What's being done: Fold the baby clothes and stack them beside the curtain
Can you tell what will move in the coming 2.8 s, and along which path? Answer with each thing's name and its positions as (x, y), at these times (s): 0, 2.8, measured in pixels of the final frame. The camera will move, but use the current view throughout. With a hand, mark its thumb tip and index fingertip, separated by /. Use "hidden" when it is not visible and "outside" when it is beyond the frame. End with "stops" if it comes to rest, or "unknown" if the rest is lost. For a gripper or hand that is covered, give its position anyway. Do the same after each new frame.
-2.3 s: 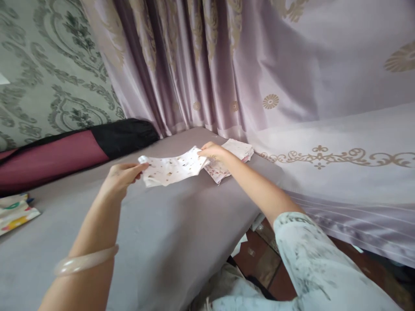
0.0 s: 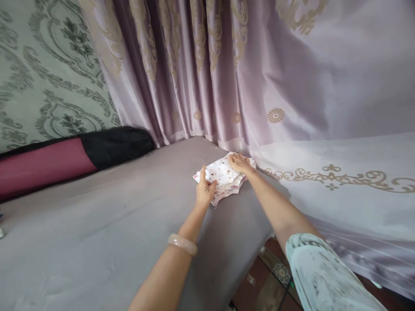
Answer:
right hand: (228, 157)/(228, 156) (89, 239)/(92, 241)

